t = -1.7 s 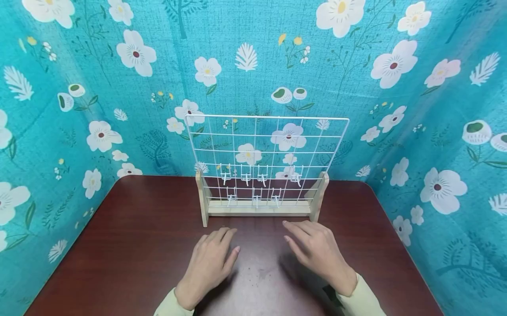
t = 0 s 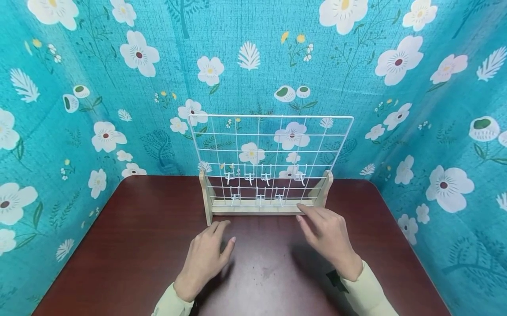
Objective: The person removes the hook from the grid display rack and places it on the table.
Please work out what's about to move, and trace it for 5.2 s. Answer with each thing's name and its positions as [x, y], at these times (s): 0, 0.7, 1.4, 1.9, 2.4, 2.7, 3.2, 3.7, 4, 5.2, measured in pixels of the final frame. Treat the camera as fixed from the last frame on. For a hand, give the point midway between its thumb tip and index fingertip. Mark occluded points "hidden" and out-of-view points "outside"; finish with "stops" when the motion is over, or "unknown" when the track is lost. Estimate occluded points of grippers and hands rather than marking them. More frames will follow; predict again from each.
left hand: [236, 230] [232, 225] [221, 219] [215, 213] [208, 208] [204, 205] [203, 197] [202, 191] [203, 188] [207, 180]
right hand: [302, 212] [306, 206] [308, 201] [309, 198] [312, 195] [314, 193] [314, 192] [314, 191] stops

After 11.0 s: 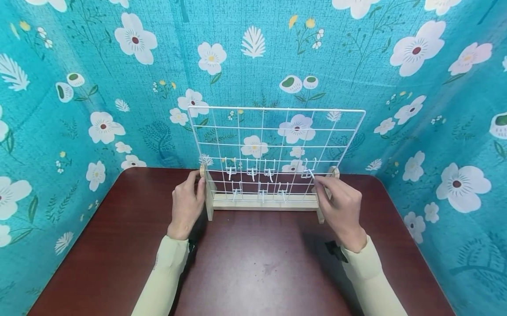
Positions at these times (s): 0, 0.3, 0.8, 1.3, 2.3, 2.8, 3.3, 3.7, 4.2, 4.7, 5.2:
white wire hook: [308, 171] [309, 177] [308, 188] [304, 197] [293, 214] [291, 223] [290, 227] stops
right hand: [320, 180] [321, 186] [318, 197] [315, 205] [303, 216] [300, 221] [298, 221] [297, 220] [297, 218] stops

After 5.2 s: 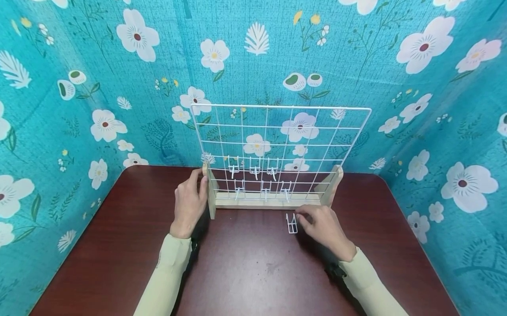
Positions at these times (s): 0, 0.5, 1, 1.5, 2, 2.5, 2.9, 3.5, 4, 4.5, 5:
right hand: [302, 214] [303, 209] [299, 201] [296, 195] [293, 190] [288, 186] [285, 184] [281, 182] [280, 179] stops

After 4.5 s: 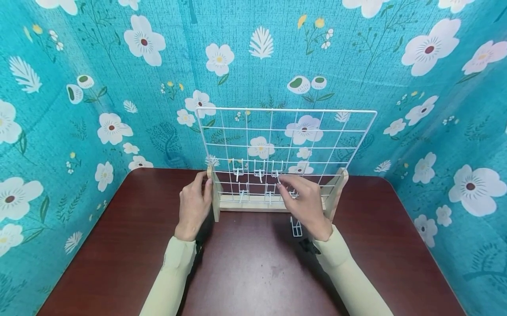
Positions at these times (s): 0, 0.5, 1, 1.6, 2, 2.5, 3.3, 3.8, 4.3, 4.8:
white wire hook: [277, 171] [277, 171] [278, 170] [279, 167] [279, 167] [279, 173] [281, 186] [280, 191] [280, 196] [280, 198]
right hand: [284, 181] [282, 182] [285, 179] [288, 177] [288, 177] [289, 183] [291, 193] [290, 199] [289, 203] [290, 207]

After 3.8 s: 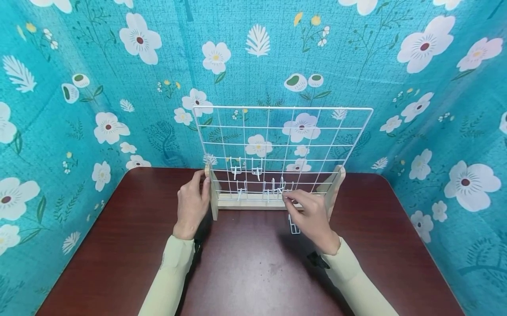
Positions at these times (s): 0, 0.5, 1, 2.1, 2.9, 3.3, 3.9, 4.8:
white wire hook: [278, 189] [278, 193] [278, 196] [277, 210] [275, 217] [272, 225] [273, 228] [274, 229]
right hand: [287, 197] [287, 200] [288, 204] [287, 214] [283, 220] [280, 224] stops

